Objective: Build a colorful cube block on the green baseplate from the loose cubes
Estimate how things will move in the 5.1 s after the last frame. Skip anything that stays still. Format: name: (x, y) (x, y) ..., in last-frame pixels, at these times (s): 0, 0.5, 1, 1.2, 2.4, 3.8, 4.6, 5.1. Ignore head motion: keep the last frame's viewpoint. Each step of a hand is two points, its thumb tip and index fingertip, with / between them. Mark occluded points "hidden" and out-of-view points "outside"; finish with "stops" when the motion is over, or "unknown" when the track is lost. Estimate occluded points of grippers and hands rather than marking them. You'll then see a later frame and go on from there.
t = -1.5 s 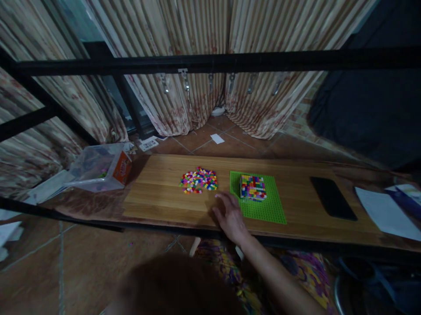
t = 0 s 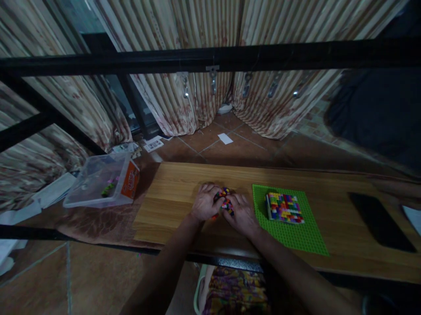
left hand: (224, 199)/(225, 194) (221, 200)/(222, 194) (219, 197)/(221, 192) (215, 198)/(216, 198) (229, 224)/(230, 223) (231, 222)/(231, 222) (222, 223)/(232, 221) (223, 224)/(228, 222)
right hand: (224, 209)/(224, 199) (226, 208)/(229, 204) (226, 209)/(230, 205) (227, 210)/(229, 203) (227, 207)/(230, 204) (229, 203)/(232, 206) (223, 230)/(227, 237) (229, 227)/(222, 232)

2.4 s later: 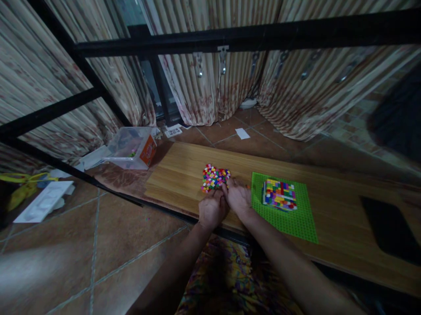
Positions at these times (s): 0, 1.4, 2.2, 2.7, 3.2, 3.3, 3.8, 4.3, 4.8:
handful of colorful cubes: hidden hidden (222, 199) (219, 201) (216, 202) (215, 203) (216, 206) (218, 205) (222, 203)
left hand: (222, 198)/(224, 198) (224, 197)/(225, 198) (214, 193)/(223, 191) (216, 195)/(219, 193) (213, 193)/(216, 191) (214, 192)/(216, 191) (213, 194)/(216, 193) (217, 195)/(219, 193) (220, 193)/(224, 191)
right hand: (223, 184)/(228, 184) (226, 181)/(229, 186) (212, 193)/(215, 201) (215, 186)/(209, 191) (250, 178)/(246, 178) (251, 179)/(246, 179) (241, 199)/(243, 186) (238, 193)/(235, 193) (228, 196)/(223, 192)

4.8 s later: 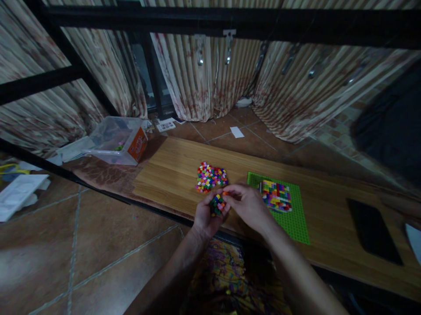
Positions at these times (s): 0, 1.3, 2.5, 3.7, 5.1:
handful of colorful cubes: (218, 204) (211, 203) (207, 206) (202, 207) (215, 207)
left hand: (216, 193)/(220, 191) (211, 192)/(215, 192) (206, 194)/(209, 193) (201, 198)/(204, 196) (215, 194)/(219, 193)
right hand: (224, 197)/(219, 193) (228, 187)/(225, 187) (228, 194)/(224, 196) (227, 203)/(225, 205) (220, 200)/(215, 194)

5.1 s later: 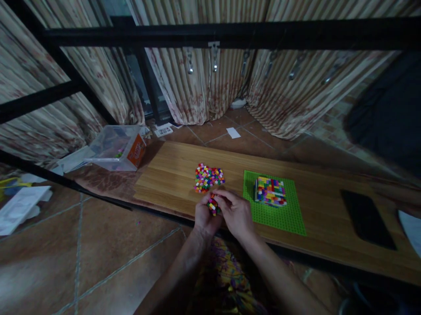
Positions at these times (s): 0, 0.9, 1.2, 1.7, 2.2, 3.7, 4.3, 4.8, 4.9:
handful of colorful cubes: (213, 206) (225, 198) (225, 200) (227, 201) (228, 201) (240, 214) (240, 218) (240, 221) (239, 223)
left hand: (213, 193)/(216, 191) (228, 189)/(227, 193) (228, 190)/(227, 196) (230, 191)/(230, 197) (231, 192)/(230, 198) (239, 201)/(246, 200) (238, 204)/(245, 205) (241, 206)/(246, 211) (243, 207)/(248, 211)
right hand: (217, 197)/(212, 193) (285, 205)/(281, 202) (270, 196)/(266, 193) (264, 194)/(261, 192) (263, 194)/(260, 193) (247, 223)/(242, 215) (256, 224)/(250, 215) (255, 223)/(249, 219) (252, 223)/(246, 220)

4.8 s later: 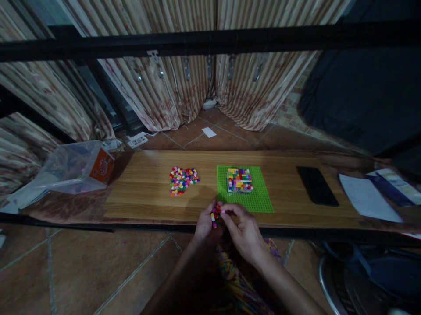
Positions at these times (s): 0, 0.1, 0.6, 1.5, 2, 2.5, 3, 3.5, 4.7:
handful of colorful cubes: (216, 215) (215, 217) (222, 221) (218, 219) (216, 217) (217, 217) (218, 217) (218, 217) (220, 219)
small pink cube: (223, 211) (219, 214) (229, 205) (243, 189) (234, 183) (233, 184) (235, 182) (235, 181) hidden
left hand: (215, 201)/(219, 204) (217, 201)/(220, 204) (225, 205)/(228, 209) (223, 206)/(226, 210) (221, 207)/(225, 210) (221, 207)/(225, 210) stops
right hand: (225, 214)/(220, 211) (221, 215)/(217, 213) (228, 205)/(227, 203) (244, 193)/(242, 191) (236, 186)/(232, 185) (234, 185)/(231, 186) (237, 184)/(234, 184) (236, 183)/(235, 183) (229, 206)/(225, 206)

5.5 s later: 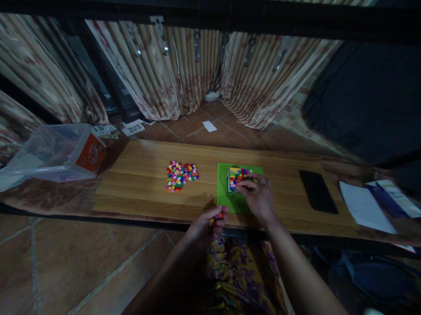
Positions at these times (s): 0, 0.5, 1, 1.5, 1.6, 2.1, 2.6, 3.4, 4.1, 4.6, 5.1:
small orange cube: hidden hidden hidden (223, 212) (224, 212) (225, 208) (242, 186) (240, 186) hidden hidden hidden
right hand: (238, 186)/(238, 185) (238, 185)/(238, 186) (226, 211)/(222, 207) (225, 214)/(220, 213) (226, 213)/(223, 211) (230, 212)/(224, 209) (244, 187)/(243, 186) (241, 185)/(240, 187) (225, 213)/(220, 210) (221, 215)/(215, 215) (226, 211)/(223, 206)

